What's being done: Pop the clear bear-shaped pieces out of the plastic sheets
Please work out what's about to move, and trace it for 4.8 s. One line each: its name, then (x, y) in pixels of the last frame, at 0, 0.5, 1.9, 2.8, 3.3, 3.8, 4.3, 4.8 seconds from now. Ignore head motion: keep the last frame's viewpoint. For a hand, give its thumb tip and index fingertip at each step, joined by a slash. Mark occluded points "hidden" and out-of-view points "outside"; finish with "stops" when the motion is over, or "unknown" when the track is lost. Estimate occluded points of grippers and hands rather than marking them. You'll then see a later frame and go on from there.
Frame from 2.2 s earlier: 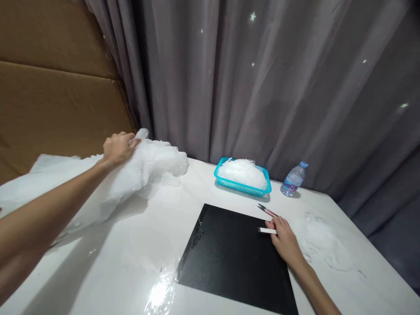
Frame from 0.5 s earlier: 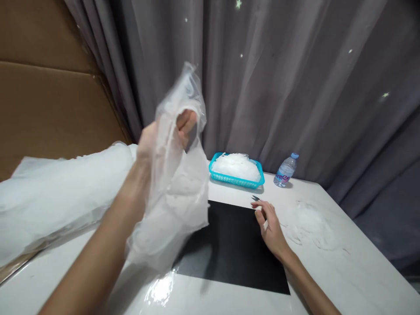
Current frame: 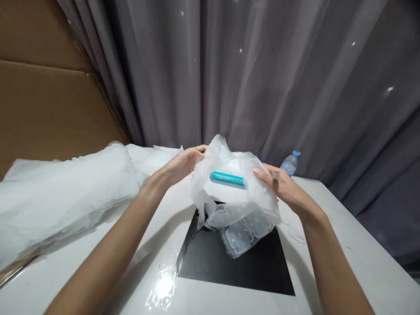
translucent white sheet: (209, 175) (222, 199) (222, 204) (212, 209) (208, 214) (205, 219) (201, 216) (197, 217)
clear molded plastic piece: (246, 229) (253, 229) (256, 230) (252, 230) (252, 232) (252, 235) stops
flat white stick tool: (276, 176) (275, 186) (248, 198) (246, 201) (243, 203) (239, 207) (243, 209) (231, 210)
left hand: (208, 157)/(216, 156) (238, 185)/(233, 188) (244, 185)/(240, 191) (218, 199)/(214, 189) (231, 203)/(232, 206) (237, 205)/(236, 208) (232, 205)/(231, 207) (227, 212)/(230, 215)
right hand: (252, 172)/(249, 180) (260, 186)/(260, 192) (246, 188)/(244, 192) (247, 201)/(241, 194) (243, 203)/(238, 205) (238, 207)/(235, 209) (243, 207)/(237, 208) (232, 212)/(228, 214)

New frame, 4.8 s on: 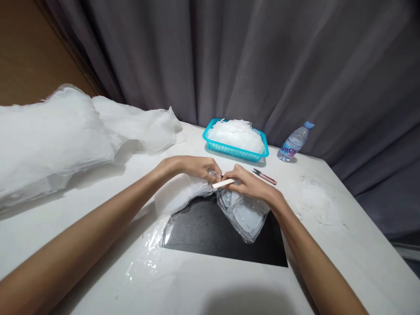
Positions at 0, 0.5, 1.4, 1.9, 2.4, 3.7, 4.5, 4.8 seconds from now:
translucent white sheet: (182, 190) (175, 189) (175, 192) (174, 201) (167, 204) (165, 209) stops
clear molded plastic piece: (244, 213) (245, 217) (245, 218) (247, 221) (247, 219) (242, 222) stops
flat white stick tool: (223, 184) (224, 194) (213, 193) (216, 195) (217, 200) (236, 182) (234, 217) (234, 217)
pink thread snips: (264, 177) (264, 177) (264, 177) (264, 177) (264, 177) (264, 177) (262, 175) (253, 174)
left hand: (218, 186)/(221, 189) (214, 179)/(213, 181) (213, 192)/(213, 193) (216, 193)/(211, 192) (213, 192)/(206, 195) (212, 196)/(207, 195) (213, 194)/(206, 196) (212, 189)/(206, 192)
right hand: (224, 187)/(219, 188) (228, 190)/(228, 190) (219, 193)/(210, 196) (221, 197)/(223, 202) (220, 197)/(226, 205) (225, 179)/(229, 189) (266, 177)/(266, 180) (261, 173)/(256, 176)

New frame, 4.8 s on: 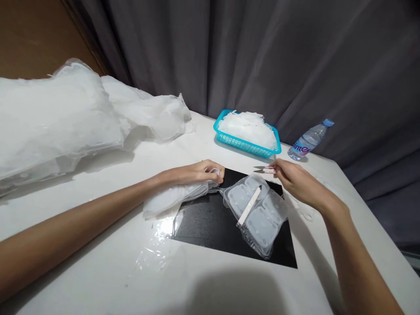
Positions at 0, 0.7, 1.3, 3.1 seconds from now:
translucent white sheet: (173, 197) (175, 195) (175, 195) (129, 161)
pink thread snips: (266, 170) (230, 182) hidden (272, 172)
left hand: (224, 182)/(216, 184) (223, 181)/(218, 180) (222, 180)/(218, 179) (143, 161)/(153, 155)
right hand: (274, 169)/(268, 172) (228, 191)/(231, 188) (227, 184)/(232, 188) (274, 173)/(271, 173)

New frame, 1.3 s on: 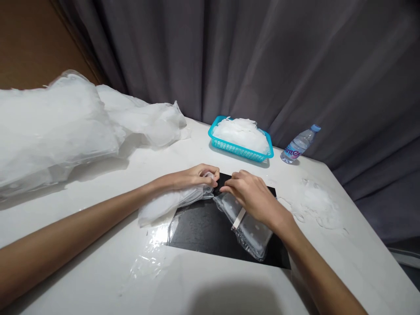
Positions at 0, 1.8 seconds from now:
translucent white sheet: (171, 201) (125, 169)
left hand: (217, 185)/(213, 185) (139, 168)/(149, 162)
right hand: (222, 190)/(227, 192) (268, 177)/(265, 177)

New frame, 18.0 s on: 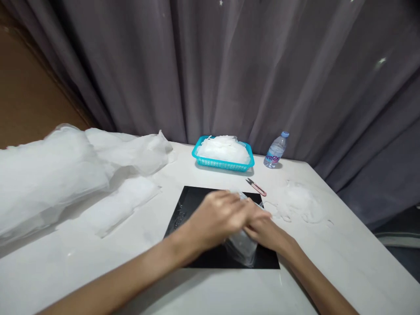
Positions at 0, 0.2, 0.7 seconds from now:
clear molded plastic piece: (243, 241) (243, 241) (241, 229)
flat white stick tool: hidden (228, 228) (244, 206)
left hand: (255, 209)/(252, 214) (221, 196)/(230, 193) (222, 229)/(226, 220)

